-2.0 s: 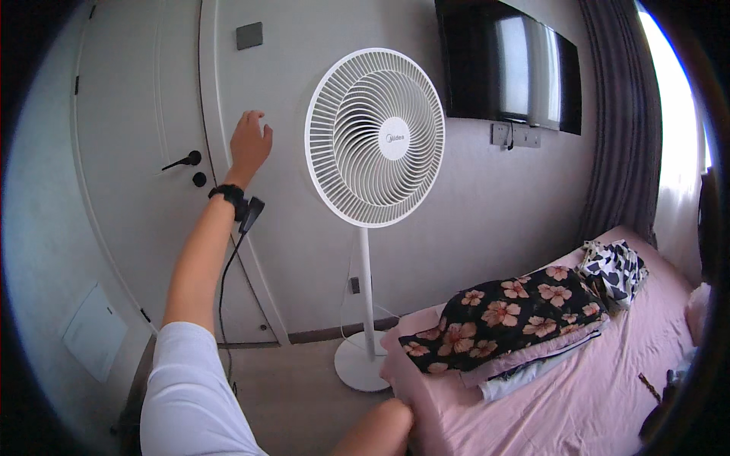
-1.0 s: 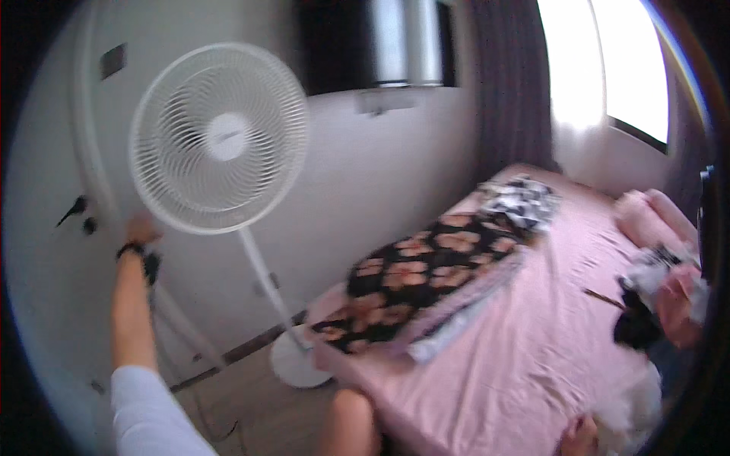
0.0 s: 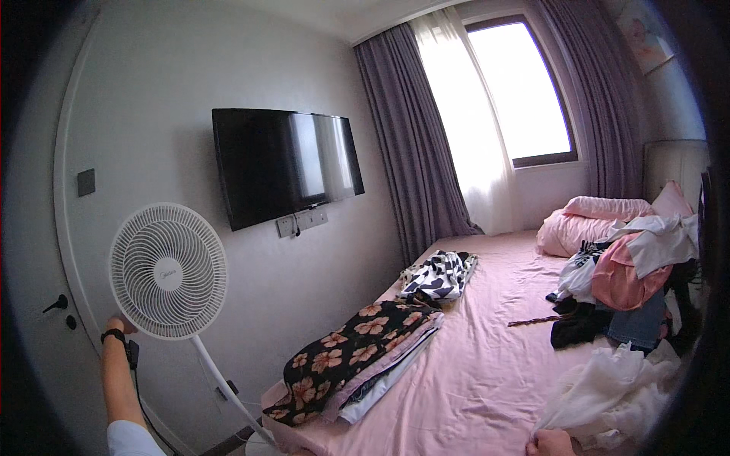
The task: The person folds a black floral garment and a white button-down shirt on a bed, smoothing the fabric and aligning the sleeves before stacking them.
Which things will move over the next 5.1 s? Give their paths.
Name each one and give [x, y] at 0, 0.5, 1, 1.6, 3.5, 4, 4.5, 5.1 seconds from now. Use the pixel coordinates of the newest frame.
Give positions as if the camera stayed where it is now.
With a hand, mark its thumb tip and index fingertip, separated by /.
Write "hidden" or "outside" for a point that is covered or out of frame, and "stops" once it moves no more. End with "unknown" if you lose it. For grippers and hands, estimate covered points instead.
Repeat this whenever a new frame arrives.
white button-down shirt: [610, 399] [626, 383] [623, 376] [604, 374] [614, 417] [605, 408] [607, 414] [593, 422]
left hand: [135, 327]/[126, 319] [152, 344]/[137, 329] [130, 332]/[117, 312] [124, 293]/[111, 268] unknown
right hand: [530, 442]/[537, 441] [525, 429]/[530, 426] [519, 420]/[525, 416] [547, 419]/[552, 416] outside [546, 445]/[554, 447] [547, 449]/[559, 450] outside

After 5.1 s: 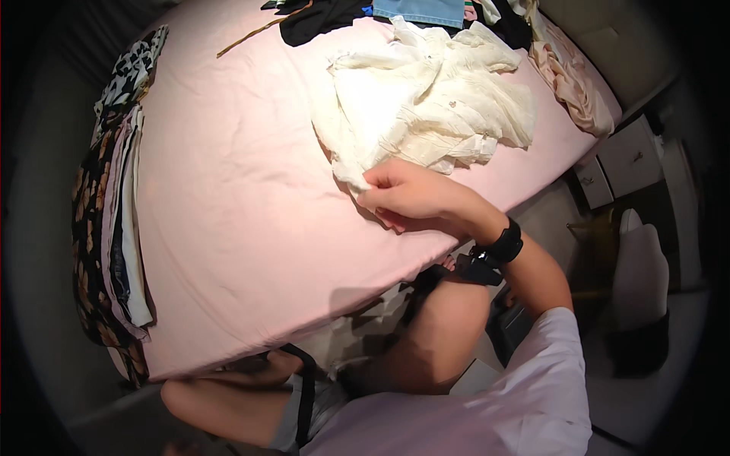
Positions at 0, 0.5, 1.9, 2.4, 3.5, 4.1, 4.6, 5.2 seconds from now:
white button-down shirt: [422, 100] [455, 76] [340, 145] [332, 155] [343, 165] [341, 188] [327, 156] [314, 137]
left hand: [192, 448]/[189, 444] [332, 427]/[316, 403] [192, 193]/[195, 188] [207, 198]/[189, 191] [207, 212]/[187, 206] [210, 247]/[211, 258] [255, 235]/[241, 249] [186, 208]/[192, 215]
right hand: [368, 207]/[387, 217] [475, 119]/[481, 122] [445, 82]/[450, 95] [447, 89]/[450, 75] [469, 78]/[467, 81] [483, 79]/[480, 90] [456, 121]/[445, 102] [474, 93]/[466, 79]

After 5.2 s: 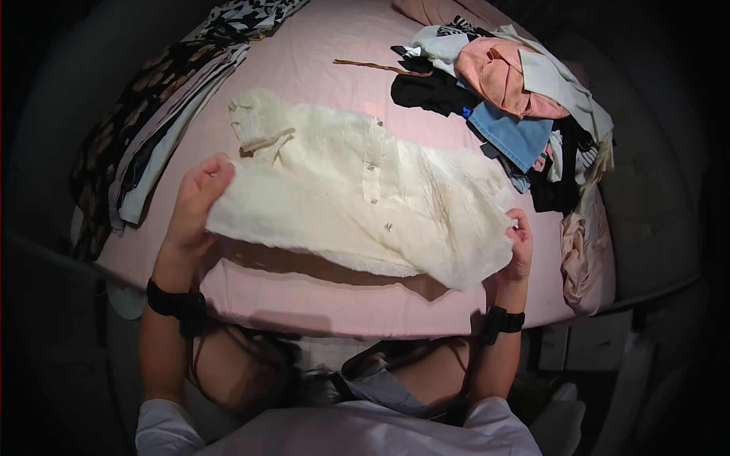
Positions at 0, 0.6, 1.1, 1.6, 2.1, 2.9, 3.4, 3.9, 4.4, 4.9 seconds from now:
white button-down shirt: [367, 194] [369, 192] [373, 191] [360, 192] [358, 196] [355, 304] [365, 354] [359, 389] [338, 329] [345, 314]
left hand: [238, 172]/[237, 180] [251, 195]/[243, 183] [251, 205]/[252, 186] [216, 162]/[227, 151] [221, 174]/[224, 171] [104, 260]/[92, 273] [116, 298]/[94, 313] [100, 359]/[89, 378] [197, 431]/[185, 426] [259, 178]/[249, 162]
right hand: [498, 231]/[500, 217] [493, 226]/[496, 206] [499, 217]/[498, 225] [497, 215]/[500, 216] [478, 219]/[481, 220] [568, 296]/[576, 295] [576, 316]/[582, 309] [559, 376]/[571, 367] [464, 447]/[462, 439] [482, 211]/[495, 198]

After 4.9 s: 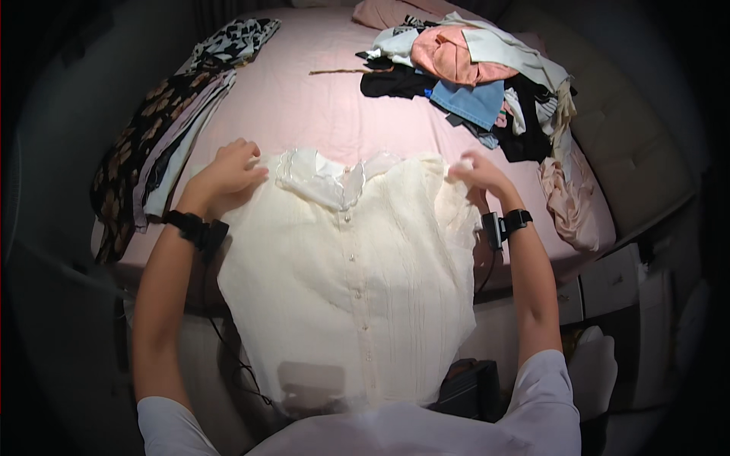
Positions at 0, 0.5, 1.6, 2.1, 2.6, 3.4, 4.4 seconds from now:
white button-down shirt: [351, 279] [344, 266] [351, 272] [349, 243] [348, 228] [358, 232] [358, 233]
left hand: [261, 170]/[251, 159] [224, 189]/[216, 193] [303, 170]/[300, 165] [310, 140]/[302, 131] [347, 175]/[341, 172] [359, 183]/[359, 171] [362, 206]/[361, 202]
right hand: [454, 169]/[465, 159] [488, 198]/[482, 197] [397, 181]/[390, 163] [395, 151]/[395, 145] [395, 166]/[382, 141] [401, 194]/[382, 164] [400, 185]/[389, 172]

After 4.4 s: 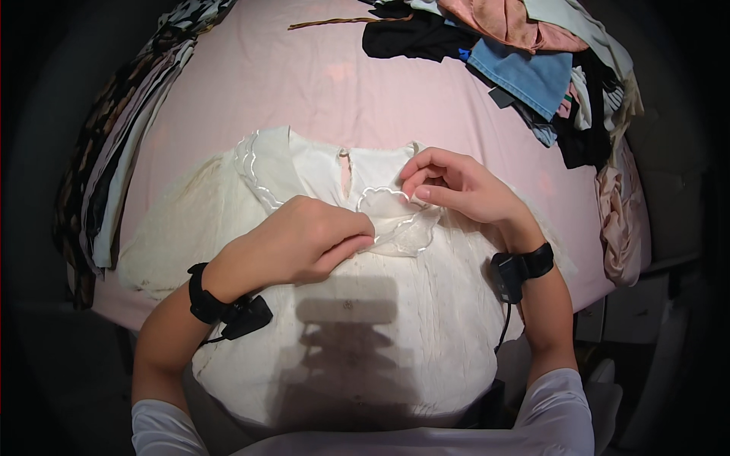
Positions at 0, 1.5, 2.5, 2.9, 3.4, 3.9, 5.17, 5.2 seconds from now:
white button-down shirt: [351, 291] [348, 296] [348, 267] [351, 288] [356, 296] [356, 293] [317, 310] [318, 312]
left hand: [360, 247]/[359, 240] [304, 176]/[310, 166] [294, 120]/[282, 112] [330, 196]/[318, 182] [339, 204]/[339, 183] [343, 210]/[341, 182] [116, 198]/[117, 191] [119, 199]/[120, 193]
right hand: [424, 209]/[407, 187] [421, 198]/[413, 159] [410, 130]/[422, 118] [403, 191]/[388, 162] [388, 189]/[382, 182] [393, 198]/[390, 191] [253, 252]/[241, 216] [254, 252]/[242, 215]

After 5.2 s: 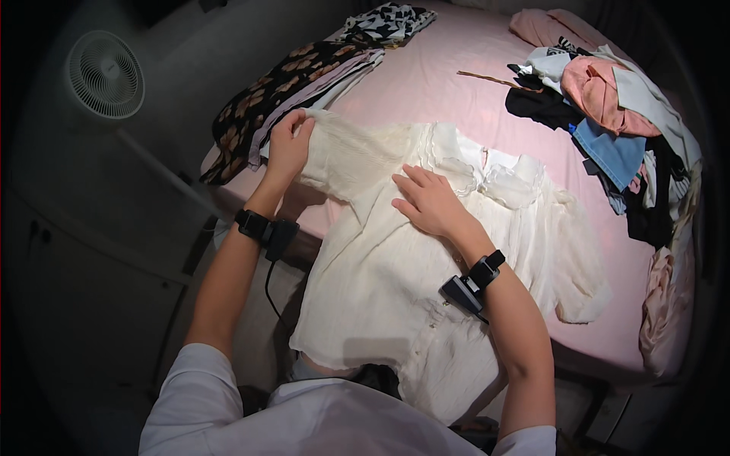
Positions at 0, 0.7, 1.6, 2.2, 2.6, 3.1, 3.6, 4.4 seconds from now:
white button-down shirt: [416, 268] [431, 273] [432, 255] [425, 258] [429, 256] [428, 257] [441, 260] [445, 270]
left hand: [315, 123]/[313, 121] [388, 103]/[395, 87] [379, 122]/[370, 121] [322, 201]/[316, 198] [389, 125]/[394, 118] [395, 123]/[387, 122] [358, 201]/[348, 179] [514, 342]/[532, 299]
right hand: [396, 202]/[396, 178] [464, 141]/[443, 157] [430, 183]/[440, 186] [415, 180]/[409, 178] [416, 204]/[412, 201] [422, 218]/[420, 208] [435, 224]/[451, 219] [615, 255]/[614, 257]

